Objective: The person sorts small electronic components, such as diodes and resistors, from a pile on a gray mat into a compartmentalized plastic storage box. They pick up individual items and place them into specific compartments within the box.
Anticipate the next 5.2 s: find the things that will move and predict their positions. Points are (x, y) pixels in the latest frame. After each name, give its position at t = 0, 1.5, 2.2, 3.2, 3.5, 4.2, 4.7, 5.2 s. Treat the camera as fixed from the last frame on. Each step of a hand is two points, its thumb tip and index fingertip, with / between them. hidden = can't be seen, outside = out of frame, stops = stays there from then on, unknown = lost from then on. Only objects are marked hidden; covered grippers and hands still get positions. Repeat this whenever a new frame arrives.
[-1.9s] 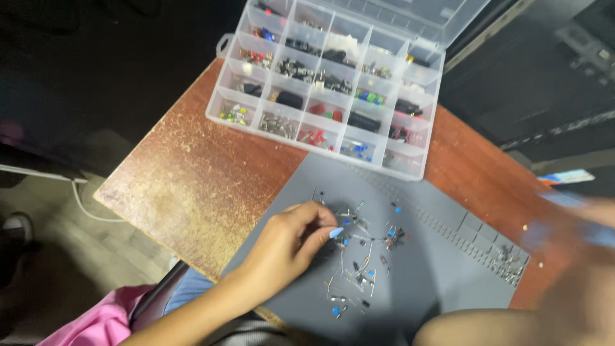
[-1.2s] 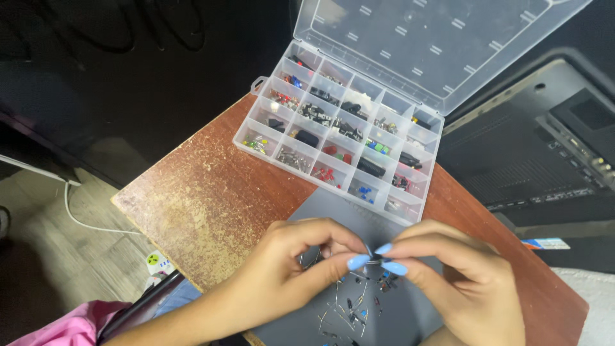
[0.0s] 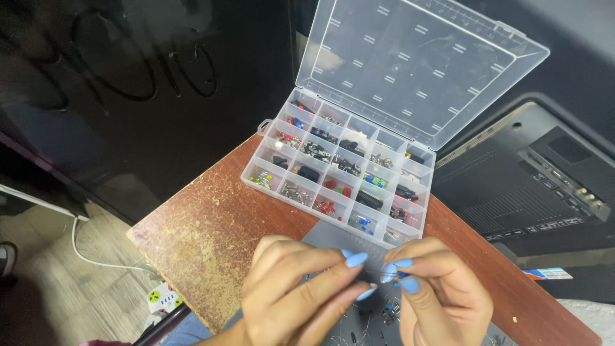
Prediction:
blue LED: (398, 282) (417, 283) (420, 282) (427, 290) stops
left hand: (368, 285)/(354, 263) (397, 278)/(379, 273) (402, 282)/(384, 271) (395, 290)/(376, 271) (361, 287)/(386, 276) (365, 292)/(389, 283) (358, 286)/(386, 277) (369, 294)/(390, 280)
right hand: (406, 278)/(404, 267) (426, 288)/(426, 280) (429, 288)/(429, 283) (438, 297)/(436, 286) (429, 300)/(426, 290) (433, 297)/(432, 289) (435, 299)/(429, 289) (436, 295)/(435, 287)

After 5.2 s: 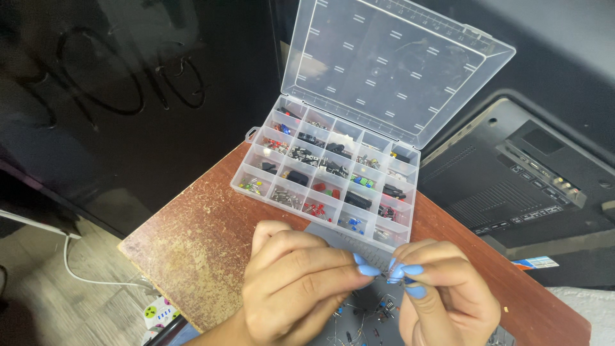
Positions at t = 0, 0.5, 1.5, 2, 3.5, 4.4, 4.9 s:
blue LED: (406, 280) (405, 283) (365, 234) (355, 221) hidden hidden hidden
left hand: (348, 284)/(367, 270) (343, 280)/(370, 269) (339, 246)/(338, 243) (286, 270)/(286, 269) (314, 305)/(315, 306) (317, 217)/(321, 216) (324, 229)/(325, 225)
right hand: (415, 283)/(414, 276) (417, 285)/(414, 275) (404, 237)/(405, 237) (373, 218)/(365, 214) (513, 240)/(498, 235) (499, 239)/(490, 237) (514, 242)/(501, 241)

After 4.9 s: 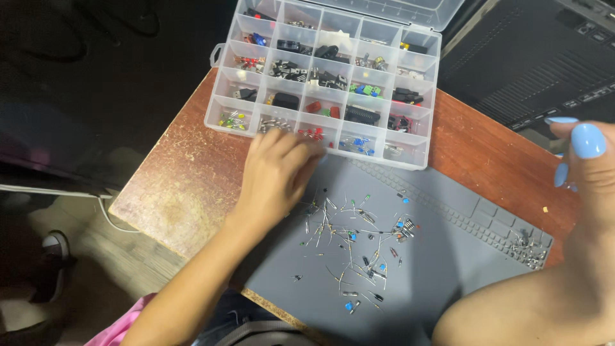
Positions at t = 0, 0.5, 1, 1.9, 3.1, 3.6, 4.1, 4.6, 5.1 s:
left hand: (320, 156)/(320, 151) (367, 201)/(362, 195) (353, 206)/(361, 201) (245, 144)/(250, 133) (298, 225)/(296, 215) (302, 219)/(297, 220) (311, 226)/(315, 208) (306, 216)/(317, 212) (352, 150)/(350, 151)
right hand: (586, 133)/(559, 135) (575, 134)/(559, 135) (569, 138)/(555, 131) (538, 125)/(516, 125) (546, 138)/(526, 141) (549, 142)/(523, 143) (510, 143)/(496, 137) (499, 147)/(482, 139) (520, 146)/(506, 141)

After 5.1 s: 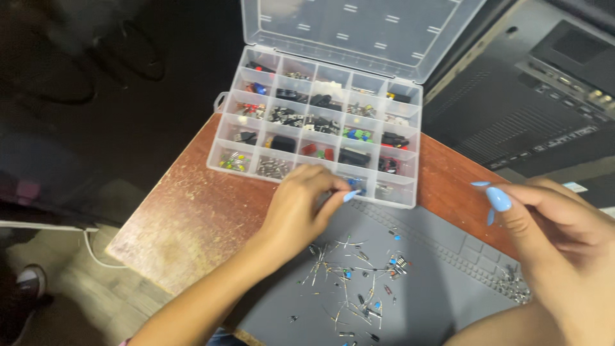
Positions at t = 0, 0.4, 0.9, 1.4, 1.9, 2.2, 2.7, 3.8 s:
left hand: (348, 194)/(345, 194) (395, 189)/(384, 191) (377, 186)/(384, 192) (297, 245)/(300, 239) (317, 266)/(314, 260) (317, 265)/(312, 263) (329, 261)/(326, 255) (349, 277)/(357, 289)
right hand: (495, 196)/(483, 191) (512, 196)/(503, 190) (528, 197)/(511, 190) (541, 197)/(520, 205) (541, 194)/(525, 194) (535, 199)/(519, 200) (534, 208)/(511, 206) (366, 270)/(364, 273)

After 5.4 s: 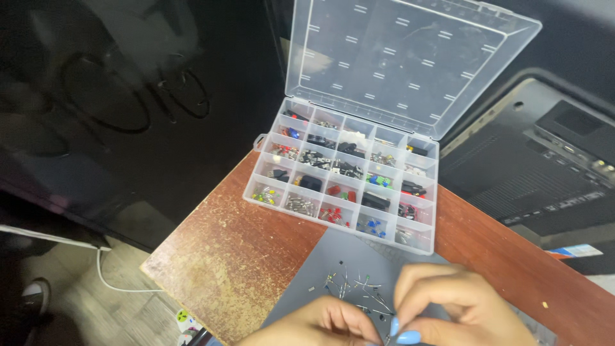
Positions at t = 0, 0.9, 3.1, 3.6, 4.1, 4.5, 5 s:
small thin-leaded component: (387, 339) (427, 239) hidden hidden hidden hidden hidden
black capacitor: hidden hidden outside outside (384, 344) (411, 310) (454, 281)
left hand: (375, 342)/outside (426, 245)/(426, 237) outside outside outside/(382, 341) (398, 318)/(399, 315) (450, 305)/(450, 273)
right hand: (399, 327)/(400, 333) (423, 246)/(418, 254) unknown

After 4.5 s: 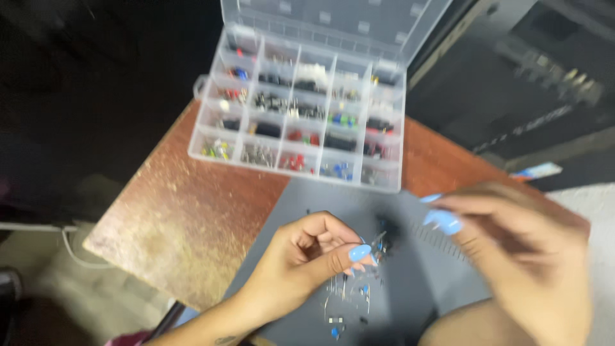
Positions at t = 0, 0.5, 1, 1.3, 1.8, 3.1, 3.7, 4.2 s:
black capacitor: (371, 244) (409, 208) (459, 190) (456, 191) (428, 185) (449, 204) (448, 207) (451, 212)
left hand: (358, 253)/(359, 251) (404, 233)/(404, 199) (449, 192)/(466, 178) (448, 180)/(463, 167) (418, 151)/(431, 148) (443, 184)/(457, 178) (443, 166)/(454, 183) (457, 169)/(463, 183)
right hand: (445, 223)/(440, 210) (436, 200)/(425, 198) (465, 193)/(460, 176) (463, 198)/(483, 192) (452, 213)/(470, 208) (472, 228)/(470, 195) (467, 226)/(489, 226) (469, 226)/(489, 227)

